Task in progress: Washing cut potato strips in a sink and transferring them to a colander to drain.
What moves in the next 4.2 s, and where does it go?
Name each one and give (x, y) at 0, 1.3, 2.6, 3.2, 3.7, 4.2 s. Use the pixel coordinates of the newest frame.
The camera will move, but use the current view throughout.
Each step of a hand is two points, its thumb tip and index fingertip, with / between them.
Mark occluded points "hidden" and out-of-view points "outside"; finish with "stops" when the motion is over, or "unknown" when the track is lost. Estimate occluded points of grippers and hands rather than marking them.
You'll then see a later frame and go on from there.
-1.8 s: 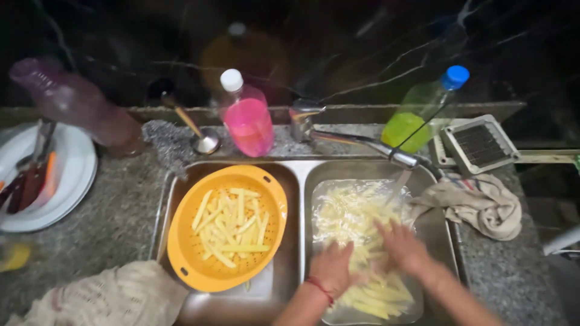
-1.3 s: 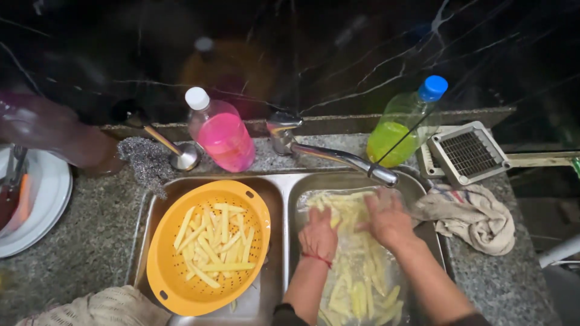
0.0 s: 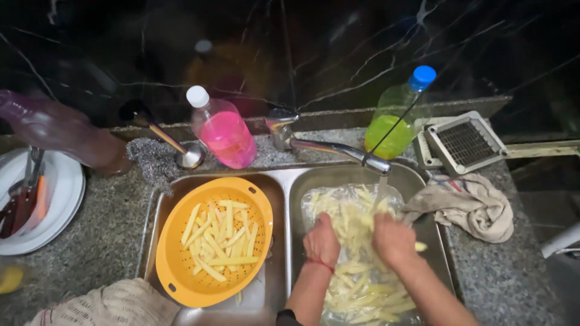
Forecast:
handful of potato strips: (391, 226) (392, 241) hidden hidden hidden hidden
handful of potato strips: hidden hidden (379, 235) (366, 220) (382, 232) (366, 221)
handful of potato strips: hidden hidden hidden (333, 206) (344, 226) (325, 249)
left hand: (329, 235)/(328, 223) (331, 238)/(337, 243) (339, 255)/(341, 243) (330, 222)/(331, 208) (353, 226)/(352, 219) (334, 255)/(334, 239)
right hand: (379, 234)/(378, 226) (378, 227)/(378, 232) (383, 243)/(388, 226) (374, 230)/(373, 216) (379, 234)/(390, 233) (354, 230)/(360, 232)

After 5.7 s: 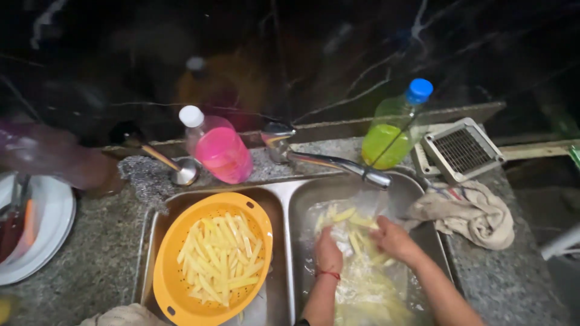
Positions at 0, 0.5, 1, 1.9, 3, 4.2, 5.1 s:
handful of potato strips: (367, 224) (416, 226) (373, 242) (385, 256) hidden hidden hidden
left hand: (332, 242)/(333, 225) (327, 232)/(342, 210) (333, 262)/(334, 254) (353, 274)/(358, 272) (352, 242)/(347, 221) (332, 270)/(336, 252) (345, 272)/(349, 260)
right hand: (371, 233)/(377, 224) (393, 233)/(404, 230) (375, 254)/(376, 238) (391, 273)/(385, 260) (382, 234)/(376, 227) (381, 242)/(382, 233) (383, 242)/(392, 238)

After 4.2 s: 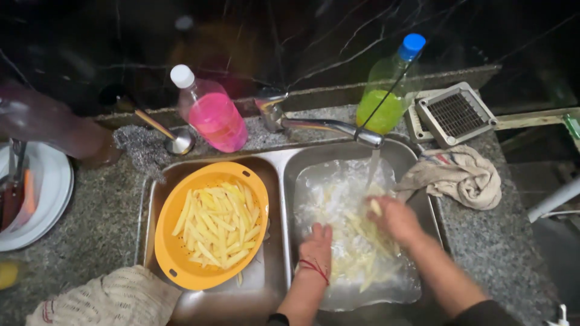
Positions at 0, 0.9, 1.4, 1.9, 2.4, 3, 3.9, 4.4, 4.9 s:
handful of potato strips: (375, 208) (378, 203) (404, 204) (362, 231) (343, 206) hidden hidden hidden hidden
handful of potato strips: hidden hidden hidden (327, 203) (297, 250) hidden hidden hidden hidden
handful of potato strips: hidden hidden hidden hidden hidden hidden hidden (386, 194) (373, 202)
handful of potato strips: hidden hidden hidden hidden hidden hidden hidden (329, 209) (286, 130)
left hand: (323, 246)/(327, 229) (335, 247)/(339, 236) (354, 206)/(361, 196) (325, 215)/(325, 203) (286, 227)/(289, 224) (271, 224)/(272, 210) (332, 219)/(331, 211) (339, 210)/(321, 210) (292, 122)/(285, 112)
right hand: (370, 218)/(372, 209) (373, 218)/(382, 215) (386, 202)/(388, 200) (367, 243)/(370, 234) (320, 229)/(327, 225) (346, 193)/(352, 177) (375, 249)/(379, 220) (371, 206)/(390, 187) (369, 207)/(375, 193)

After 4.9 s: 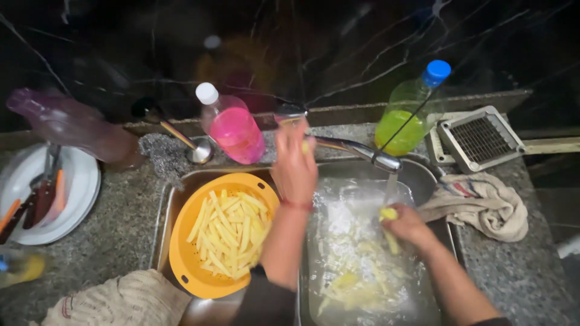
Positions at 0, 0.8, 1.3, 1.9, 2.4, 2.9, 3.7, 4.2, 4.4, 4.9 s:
handful of potato strips: (390, 222) (367, 255) (366, 267) (356, 234) (345, 234) (380, 245) (365, 230) hidden hidden hidden
handful of potato strips: (305, 148) (325, 220) (333, 250) (360, 292) (351, 278) (373, 305) (295, 270) (231, 227) hidden hidden
left hand: (311, 140)/(305, 130) (351, 273)/(346, 260) (338, 254)/(334, 244) (356, 291)/(351, 283) (341, 292)/(341, 283) (364, 310)/(364, 300) (309, 266)/(312, 261) (224, 219)/(223, 211) (318, 211)/(317, 200) (350, 241)/(355, 230)
right hand: (385, 227)/(392, 212) (377, 266)/(376, 255) (378, 273)/(370, 260) (352, 244)/(353, 234) (357, 250)/(354, 235) (368, 259)/(375, 247) (366, 233)/(367, 227) (306, 222)/(304, 201) (394, 225)/(383, 200) (384, 225)/(381, 218)

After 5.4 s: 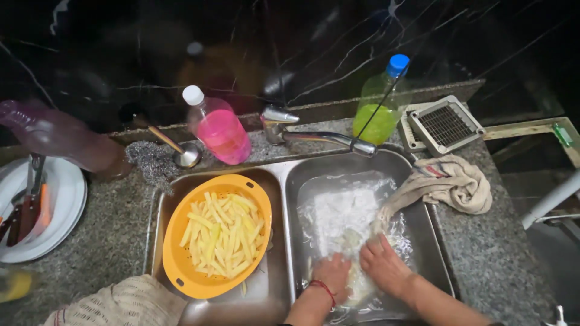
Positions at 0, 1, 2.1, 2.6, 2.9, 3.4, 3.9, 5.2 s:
handful of potato strips: (355, 267) (357, 258) (355, 261) (356, 259) (354, 260) (344, 259) (347, 253) (347, 249)
handful of potato strips: hidden hidden hidden (362, 217) (345, 209) (330, 239) (372, 243) (361, 260)
left hand: (349, 285)/(344, 259) (328, 237)/(353, 234) (336, 236)/(352, 228) (339, 239)/(354, 233) (330, 235)/(354, 231) (321, 238)/(337, 220) (321, 239)/(337, 221) (326, 239)/(338, 220)
right hand: (373, 269)/(366, 259) (387, 264)/(371, 231) (348, 244)/(357, 234) (361, 217)/(358, 208) (334, 208)/(334, 214) (327, 254)/(335, 241) (357, 254)/(369, 243) (355, 265)/(359, 250)

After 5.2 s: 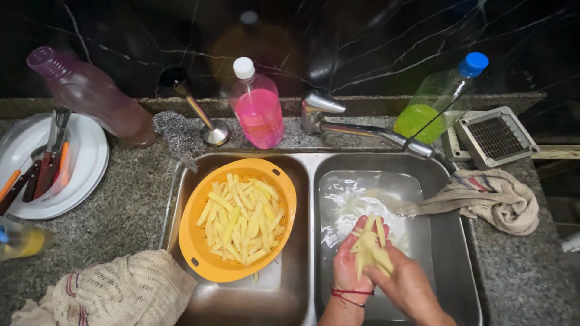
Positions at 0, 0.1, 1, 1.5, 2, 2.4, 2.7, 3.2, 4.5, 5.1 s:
handful of potato strips: (370, 247) (369, 248) (366, 250) (366, 250) (361, 253) (362, 233) (357, 248) (366, 245) hidden hidden
handful of potato strips: (382, 260) (382, 260) (410, 233) (409, 237) (409, 225) (258, 198) hidden hidden hidden hidden
left hand: (350, 235)/(364, 217) (351, 235)/(366, 217) (351, 234)/(367, 222) (353, 235)/(369, 222) (351, 236)/(364, 221) (336, 229)/(355, 219) (340, 231)/(354, 211) (346, 234)/(361, 212) (362, 221)/(353, 199) (359, 229)/(362, 223)
right hand: (376, 265)/(380, 250) (372, 267)/(377, 251) (391, 233)/(394, 229) (390, 238)/(390, 242) (392, 230)/(388, 228) (255, 217)/(268, 188) (394, 213)/(390, 206) (390, 264)/(379, 260) (406, 243)/(403, 229) (383, 278)/(396, 272)

